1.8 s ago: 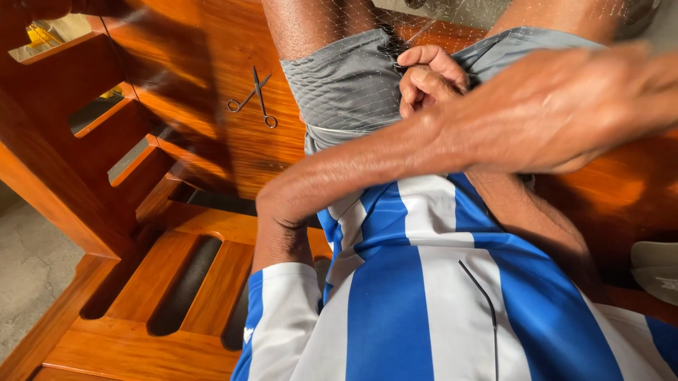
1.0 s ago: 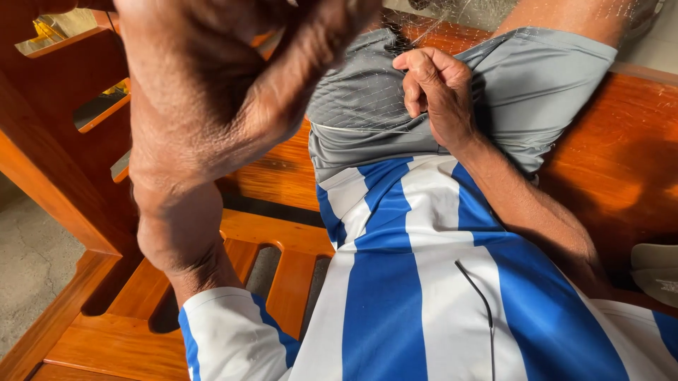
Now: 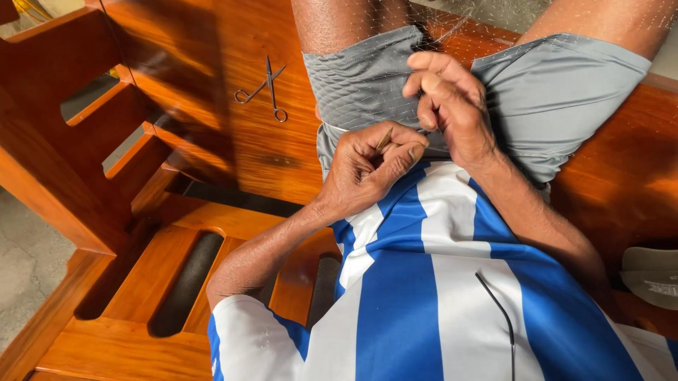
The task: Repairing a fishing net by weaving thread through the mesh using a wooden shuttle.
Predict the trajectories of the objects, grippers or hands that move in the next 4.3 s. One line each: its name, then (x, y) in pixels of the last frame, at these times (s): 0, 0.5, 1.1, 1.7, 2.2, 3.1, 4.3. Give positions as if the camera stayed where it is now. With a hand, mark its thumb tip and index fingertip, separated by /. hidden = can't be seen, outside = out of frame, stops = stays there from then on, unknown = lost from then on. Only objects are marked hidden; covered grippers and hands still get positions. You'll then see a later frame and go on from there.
wooden netting shuttle: (382, 142) (382, 157) (380, 159) (434, 148) (379, 80) hidden (449, 59)
clear nylon fishing net: (392, 58) (397, 63) (421, 52) (428, 53) (427, 54) (435, 58) (431, 49)
left hand: (417, 149)/(422, 151) (400, 167)/(411, 157) (385, 165)/(390, 160) (463, 168)/(458, 165) (398, 87)/(420, 88) (417, 64)/(409, 67) (414, 125)/(447, 115)
right hand: (428, 79)/(410, 63) (397, 121)/(397, 125) (426, 102)/(409, 104) (435, 101)/(432, 99) (462, 83)/(438, 91) (461, 80)/(441, 103) (465, 81)/(449, 100)

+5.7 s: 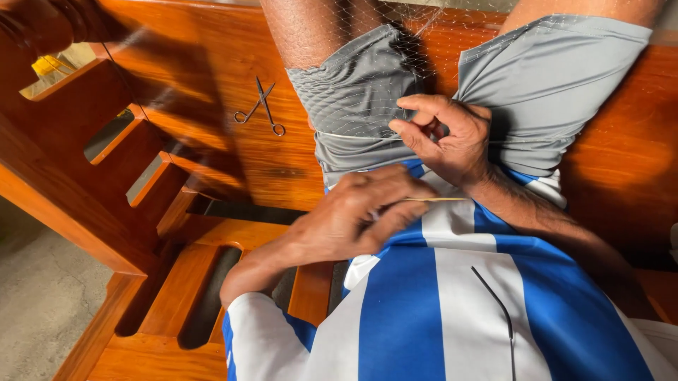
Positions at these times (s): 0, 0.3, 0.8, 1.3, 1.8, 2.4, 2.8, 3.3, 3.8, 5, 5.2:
wooden netting shuttle: (426, 200) (450, 177) (353, 63) (351, 53) (373, 49) (434, 95) (430, 101) (386, 114) (343, 126) (274, 86) (294, 107)
clear nylon fishing net: (390, 61) (386, 60) (403, 55) (405, 56) (408, 58) (438, 32) (398, 38) (402, 64) (396, 67) (391, 66) (390, 66)
left hand: (428, 207)/(437, 205) (456, 188)/(473, 170) (365, 69)/(384, 59) (371, 61)/(384, 56) (372, 51)/(397, 53) (398, 65)/(446, 58) (436, 136)/(461, 110) (334, 127)/(343, 108) (350, 135)/(357, 119) (308, 70)/(288, 110) (326, 101)/(291, 129)
right hand: (395, 120)/(403, 100) (402, 117)/(399, 108) (443, 74)/(415, 104) (443, 74)/(414, 104) (453, 63)/(415, 103) (435, 75)/(414, 103) (433, 99)/(430, 105) (435, 84)/(425, 86) (436, 64)/(418, 75) (431, 65)/(419, 75) (417, 79)/(411, 102)

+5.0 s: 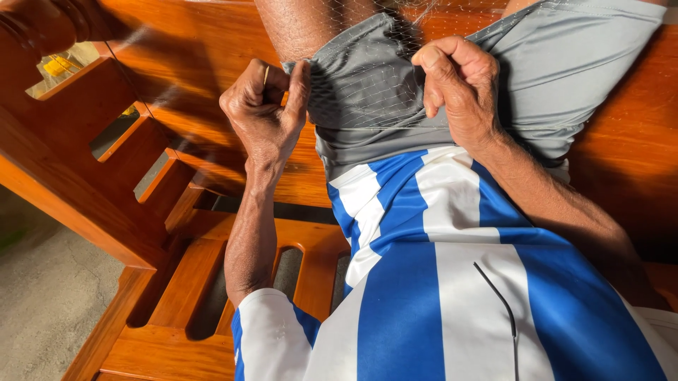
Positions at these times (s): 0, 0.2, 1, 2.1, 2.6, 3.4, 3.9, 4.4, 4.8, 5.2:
wooden netting shuttle: (266, 78) (285, 100) (392, 152) (383, 43) (416, 78) (355, 139) (427, 119) (417, 140) (381, 144) (295, 92)
clear nylon fishing net: (387, 55) (385, 55) (391, 54) (400, 55) (424, 28) (387, 55) (379, 58) (375, 57) (381, 57) (388, 59)
left hand: (300, 61)/(281, 103) (318, 92)/(284, 122) (383, 160)/(408, 121) (355, 34)/(387, 19) (405, 75)/(429, 61) (357, 140)/(367, 121) (440, 132)/(452, 114) (421, 141)/(432, 125) (390, 143)/(398, 133) (334, 88)/(336, 94)
right hand: (427, 52)/(416, 64) (413, 67)/(408, 92) (398, 83)/(394, 90) (412, 81)/(403, 86) (419, 68)/(412, 77) (420, 60)/(405, 70) (415, 49)/(396, 62) (404, 57)/(397, 78) (413, 86)/(397, 87) (414, 66)/(406, 75)

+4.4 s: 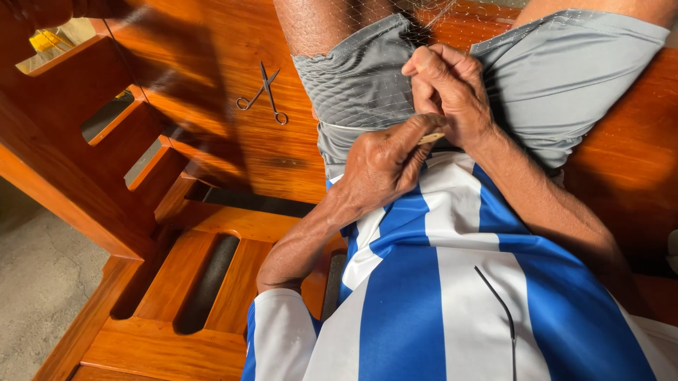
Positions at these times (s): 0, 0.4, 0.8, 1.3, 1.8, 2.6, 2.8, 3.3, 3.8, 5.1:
wooden netting shuttle: (428, 139) (391, 140) (308, 81) (302, 90) (353, 124) (376, 77) (383, 73) (420, 55) hidden (441, 155)
clear nylon fishing net: (390, 51) (395, 52) (404, 54) (402, 55) (396, 43) (395, 47) (396, 47) (408, 32) (415, 27) (402, 47)
left hand: (432, 140)/(444, 124) (401, 139)/(409, 130) (348, 79)/(349, 86) (346, 81)/(348, 84) (375, 125)/(374, 119) (368, 79)/(366, 75) (374, 80)/(368, 76) (401, 69)/(406, 40) (515, 5)/(488, 22) (434, 162)/(438, 137)
right hand: (419, 53)/(410, 75) (426, 84)/(409, 83) (430, 63)/(419, 72) (430, 66)/(422, 76) (396, 95)/(393, 70) (397, 86)/(399, 82) (397, 85)/(401, 80) (434, 63)/(404, 76) (427, 71)/(420, 90) (413, 91)/(403, 87)

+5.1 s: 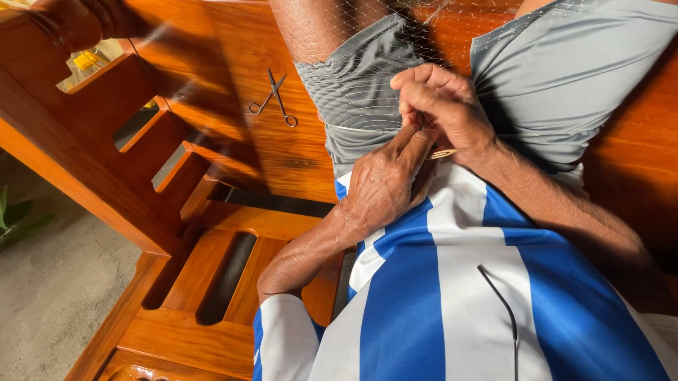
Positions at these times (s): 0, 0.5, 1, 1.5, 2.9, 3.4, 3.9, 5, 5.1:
wooden netting shuttle: (436, 155) (349, 77) (328, 69) (331, 67) (667, 37) hidden hidden (353, 115) (355, 117)
left hand: (431, 162)/(433, 137) (331, 90)/(356, 66) (341, 84)/(360, 58) (336, 75)/(364, 65) outside outside (638, 157)/outside (387, 111)/(377, 131) (386, 112)/(377, 134)
right hand: (405, 93)/(396, 89) (404, 78)/(402, 85) (403, 80)/(403, 86) (403, 82)/(402, 85) (391, 101)/(389, 88) (382, 84)/(380, 86) (388, 97)/(384, 88) (409, 67)/(403, 80) (408, 67)/(402, 81)

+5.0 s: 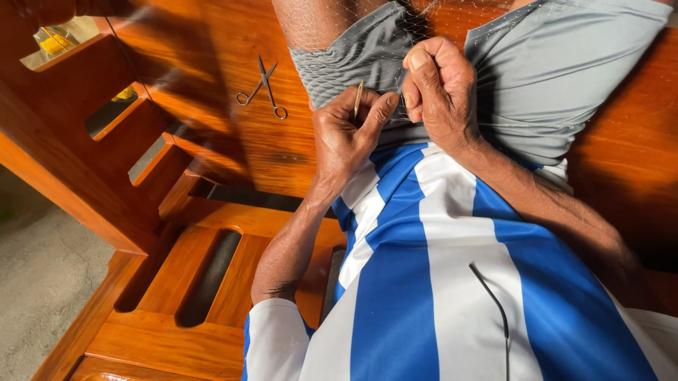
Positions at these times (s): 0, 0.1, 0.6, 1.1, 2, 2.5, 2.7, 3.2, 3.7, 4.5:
wooden netting shuttle: (358, 101) (359, 103) (342, 61) (371, 49) (381, 48) (398, 72) (421, 192) hidden hidden hidden
clear nylon fishing net: (390, 44) (390, 45) (396, 46) (404, 45) (409, 46) (410, 28) (391, 45) (395, 45) (401, 42) (396, 35)
left hand: (393, 97)/(381, 119) (392, 99)/(381, 121) (329, 93)/(343, 52) (370, 50)/(381, 42) (364, 30)/(389, 41) (402, 97)/(418, 98) (410, 195)/(417, 190) (407, 158)/(420, 143) (447, 153)/(454, 150) (367, 136)/(369, 113)
right hand: (417, 53)/(409, 68) (415, 53)/(407, 69) (394, 81)/(397, 88) (396, 89)/(401, 94) (396, 85)/(402, 87) (414, 77)/(406, 75) (419, 75)/(415, 72) (432, 76)/(420, 92) (449, 60)/(415, 97) (429, 69)/(430, 73)

